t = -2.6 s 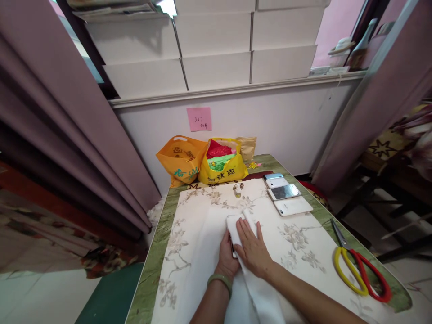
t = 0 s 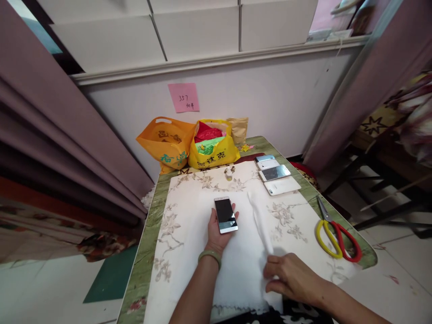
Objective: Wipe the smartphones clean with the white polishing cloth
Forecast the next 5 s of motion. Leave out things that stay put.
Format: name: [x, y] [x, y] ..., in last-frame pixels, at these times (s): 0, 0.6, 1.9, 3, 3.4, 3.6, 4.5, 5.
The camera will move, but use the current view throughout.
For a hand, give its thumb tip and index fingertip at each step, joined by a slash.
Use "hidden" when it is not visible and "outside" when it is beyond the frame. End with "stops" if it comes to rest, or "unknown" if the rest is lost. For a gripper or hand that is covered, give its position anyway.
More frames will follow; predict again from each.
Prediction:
rose-gold smartphone with white front: [225, 215] [226, 217] [224, 222] [224, 223] [223, 224] [220, 209] [220, 210] [222, 217]
white polishing cloth: [244, 252] [246, 255] [236, 261] [230, 265] [234, 258] [229, 268] [228, 271] [236, 260]
right hand: [266, 290]/[266, 283] [257, 203]/[265, 195] [224, 210]/[226, 194] [216, 243]/[211, 220] [220, 218]/[223, 198] [224, 252]/[222, 223] [227, 240]/[219, 224] [230, 214]/[229, 198]

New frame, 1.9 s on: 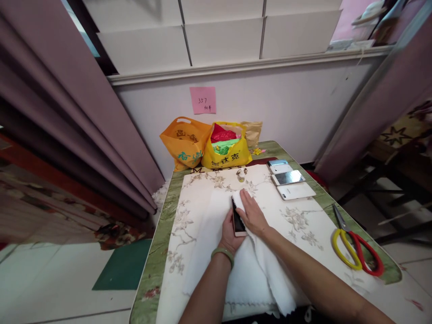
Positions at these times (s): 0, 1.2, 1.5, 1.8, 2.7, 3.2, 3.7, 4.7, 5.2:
rose-gold smartphone with white front: [238, 220] [237, 221] [237, 221] [234, 207] [234, 208] [237, 215] [235, 214] [232, 202] [240, 215]
white polishing cloth: [250, 259] [244, 262] [247, 256] [244, 265] [243, 267] [249, 258] [247, 262] [244, 254] [251, 251]
right hand: [238, 209]/[240, 193] [230, 239]/[226, 216] [234, 216]/[237, 197] [238, 249]/[237, 220] [241, 238]/[234, 221] [244, 212]/[243, 197] [247, 231]/[246, 212] [233, 231]/[228, 211] [273, 202]/[271, 198]

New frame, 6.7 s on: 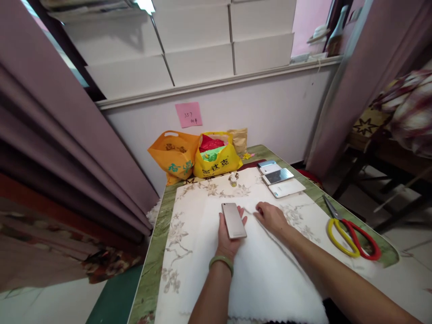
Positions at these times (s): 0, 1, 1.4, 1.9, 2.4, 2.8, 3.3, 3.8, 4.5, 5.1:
rose-gold smartphone with white front: [234, 221] [236, 223] [238, 224] [243, 214] [248, 204] [248, 202] [242, 197] [242, 195] [242, 217] [247, 216]
white polishing cloth: [251, 265] [242, 261] [253, 256] [258, 245] [256, 241] [257, 242] [257, 245] [256, 241] [254, 239] [257, 244]
right hand: [257, 212]/[258, 211] [233, 234]/[226, 213] [244, 208]/[243, 195] [250, 202]/[246, 198] [254, 197]/[251, 203] [257, 195]/[252, 200] [250, 202]/[245, 207] [250, 202]/[246, 207] [253, 199]/[249, 203] [253, 199]/[249, 206]

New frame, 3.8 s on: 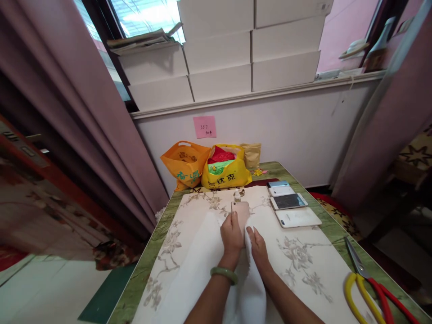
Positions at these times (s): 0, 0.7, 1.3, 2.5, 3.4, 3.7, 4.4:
rose-gold smartphone with white front: [240, 219] [234, 246] [241, 245] [231, 218] [245, 232] [245, 219] [243, 243]
left hand: [235, 213]/[239, 224] [226, 232]/[233, 245] [241, 229]/[233, 242] [230, 217]/[232, 222] [246, 233]/[239, 246] [241, 219]/[241, 233] [243, 242]/[244, 253]
right hand: [248, 228]/[245, 232] [251, 226]/[247, 230] [251, 226]/[247, 233] [248, 228]/[243, 230] [257, 223]/[251, 226] [252, 226]/[248, 232] [266, 221]/[256, 225]

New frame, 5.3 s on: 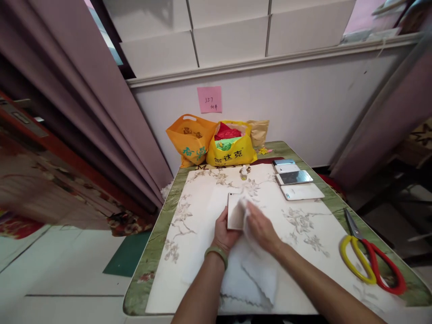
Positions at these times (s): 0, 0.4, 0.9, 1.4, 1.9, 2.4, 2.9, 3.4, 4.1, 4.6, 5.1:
rose-gold smartphone with white front: [235, 212] [232, 213] [237, 215] [241, 217] [241, 218] [245, 217] [241, 213] [233, 220] [234, 205] [235, 203] [237, 218]
white polishing cloth: [247, 257] [239, 259] [239, 253] [246, 258] [251, 252] [248, 253] [246, 251] [243, 253] [242, 256] [239, 256] [245, 254]
left hand: [229, 208]/[240, 205] [232, 209]/[241, 205] [233, 210]/[240, 204] [236, 209]/[244, 204] [239, 213]/[241, 205] [235, 212]/[237, 200] [234, 208]/[240, 203] [231, 210]/[236, 209] [224, 207]/[235, 210] [224, 207]/[237, 208] [227, 206]/[241, 205]
right hand: [250, 218]/[246, 202] [236, 228]/[232, 207] [235, 235]/[228, 213] [258, 208]/[254, 199] [274, 201]/[275, 206] [274, 195]/[272, 195] [263, 204]/[259, 201] [239, 223]/[231, 210] [233, 222]/[234, 220] [232, 221]/[234, 220] [241, 203]/[243, 205]

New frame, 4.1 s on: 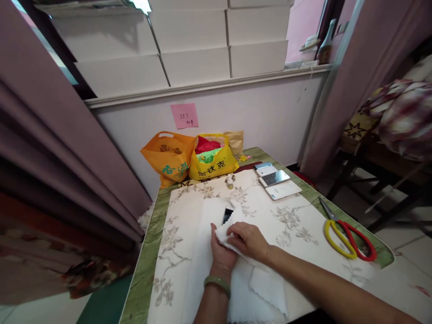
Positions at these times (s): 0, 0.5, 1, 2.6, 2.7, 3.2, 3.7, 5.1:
rose-gold smartphone with white front: [227, 217] [228, 215] [233, 231] [240, 230] [241, 232] [248, 232] [250, 222] [244, 216]
white polishing cloth: [246, 270] [243, 271] [248, 268] hidden [251, 265] [252, 262] [258, 246] [254, 244]
left hand: [217, 222]/[230, 223] [218, 222]/[231, 220] [221, 220]/[235, 215] [235, 230]/[237, 215] [235, 230]/[238, 216] [250, 223]/[249, 224] [251, 210]/[246, 222] [243, 207]/[244, 224]
right hand: [230, 235]/[230, 233] [229, 235]/[230, 233] [234, 213]/[236, 215] unknown

